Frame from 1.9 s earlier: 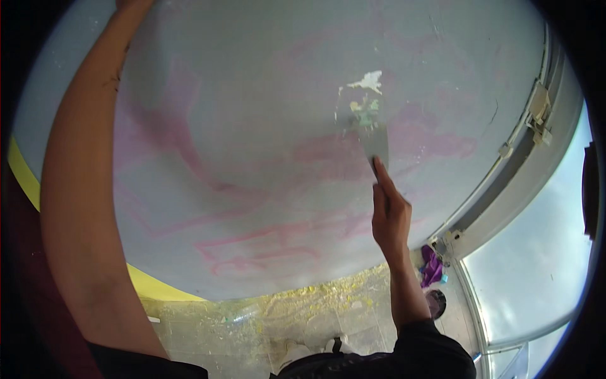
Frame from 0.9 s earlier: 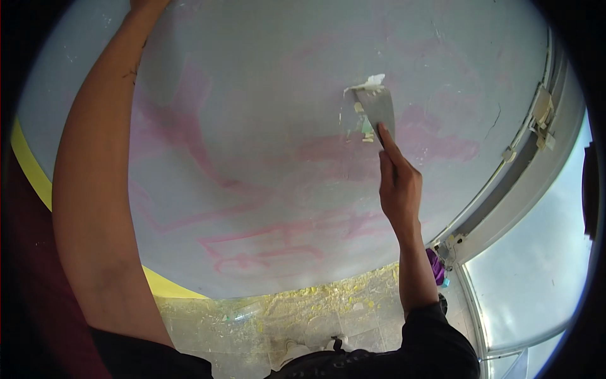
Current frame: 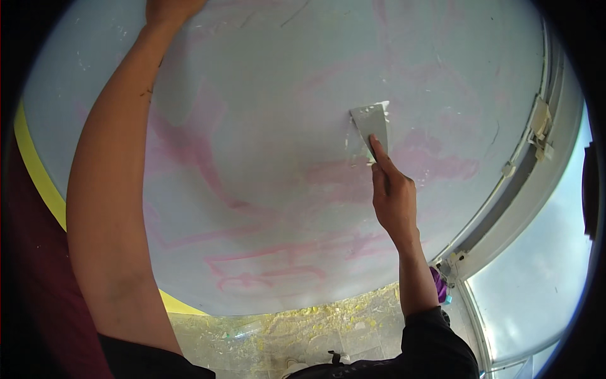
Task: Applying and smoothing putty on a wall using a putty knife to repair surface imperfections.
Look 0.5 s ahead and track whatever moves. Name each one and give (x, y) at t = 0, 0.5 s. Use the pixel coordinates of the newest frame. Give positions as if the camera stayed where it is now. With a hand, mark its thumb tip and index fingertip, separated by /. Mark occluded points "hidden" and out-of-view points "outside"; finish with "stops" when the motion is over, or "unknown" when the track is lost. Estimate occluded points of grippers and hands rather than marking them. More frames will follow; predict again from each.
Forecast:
metal putty knife: (374, 138) (389, 202)
right hand: (382, 170)/(379, 142) (384, 227)/(392, 200)

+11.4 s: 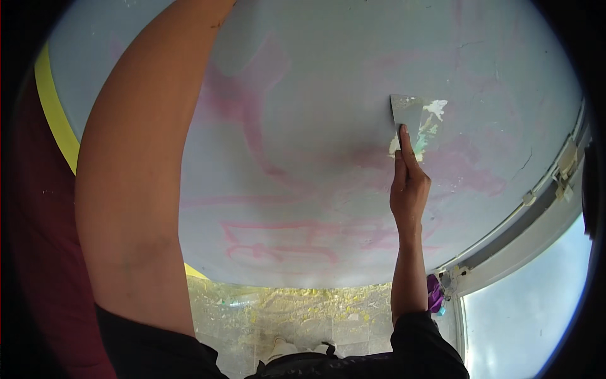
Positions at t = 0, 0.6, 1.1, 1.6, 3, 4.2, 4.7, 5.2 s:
metal putty knife: (404, 128) (395, 160) (413, 164) (441, 158) (423, 147) (435, 154) (418, 165) (396, 147)
right hand: (402, 169)/(406, 142) (393, 187)/(393, 162) (417, 190)/(414, 167) (456, 185)/(441, 161) (443, 172)/(423, 150) (446, 181)/(434, 157) (424, 190)/(416, 164) (400, 174)/(393, 149)

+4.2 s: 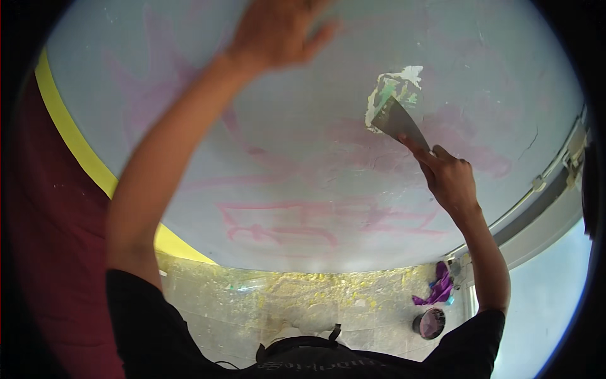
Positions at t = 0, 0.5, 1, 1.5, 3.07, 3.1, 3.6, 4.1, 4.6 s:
metal putty knife: (407, 133) (385, 147) (357, 128) (347, 101) (361, 155) (362, 161) (377, 176) (368, 186) (374, 172)
left hand: (337, 37)/outside (297, 61)/(311, 23) (251, 53)/(253, 13) (208, 72)/(200, 36) (271, 186)/(258, 148) (274, 180)/(259, 141) (219, 188)/(196, 157) (216, 194)/(199, 159) (212, 193)/(195, 160)
right hand: (423, 163)/(405, 136) (396, 175)/(381, 146) (366, 158)/(352, 131) (354, 138)/(344, 107) (356, 187)/(360, 158) (357, 189)/(361, 161) (366, 195)/(375, 169) (350, 212)/(367, 186) (362, 198)/(374, 172)

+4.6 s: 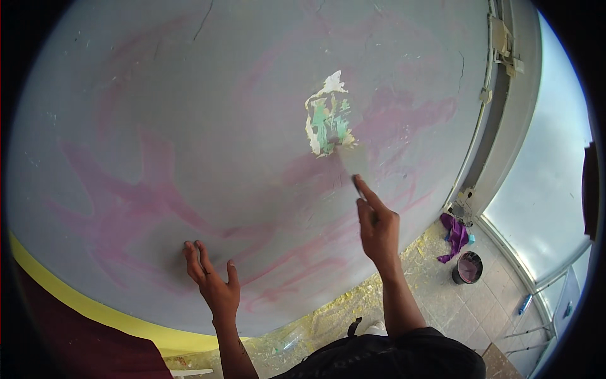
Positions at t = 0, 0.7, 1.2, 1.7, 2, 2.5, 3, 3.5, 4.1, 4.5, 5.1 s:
metal putty knife: (359, 176) (342, 126) (338, 112) (338, 121) (359, 135) (362, 137) (332, 79) (370, 125) (344, 125) (345, 120) (351, 125)
right hand: (360, 203)/(359, 176) (346, 154)/(343, 124) (347, 151)/(341, 121) (346, 153)/(338, 124) (365, 169)/(369, 128) (370, 166)/(366, 134) (344, 113)/(333, 83) (378, 152)/(372, 122) (355, 153)/(345, 124) (356, 148)/(345, 122) (362, 154)/(352, 128)

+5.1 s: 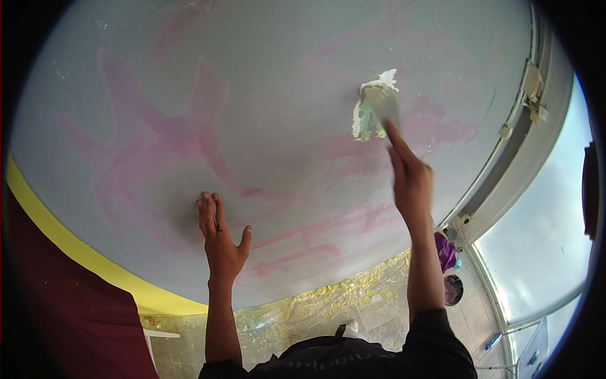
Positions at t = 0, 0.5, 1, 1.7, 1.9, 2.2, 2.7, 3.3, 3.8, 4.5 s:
metal putty knife: (388, 119) (375, 83) (386, 199) (403, 223) (412, 213) (406, 207) (373, 178) (376, 154) (372, 148) (365, 146)
left hand: (244, 228)/(216, 194) (246, 223)/(219, 190) (277, 256)/(270, 241) (306, 215)/(312, 201) (299, 231)/(301, 216) (302, 265)/(301, 251) (262, 223)/(216, 210) (273, 223)/(216, 217) (269, 227)/(212, 222) (263, 230)/(204, 224)
right hand: (391, 148)/(389, 122) (379, 112)/(375, 86) (384, 224)/(390, 199) (407, 237)/(407, 222) (416, 228)/(420, 208) (409, 224)/(410, 200) (377, 205)/(378, 179) (386, 172)/(377, 150) (387, 171)/(374, 148) (394, 164)/(366, 146)

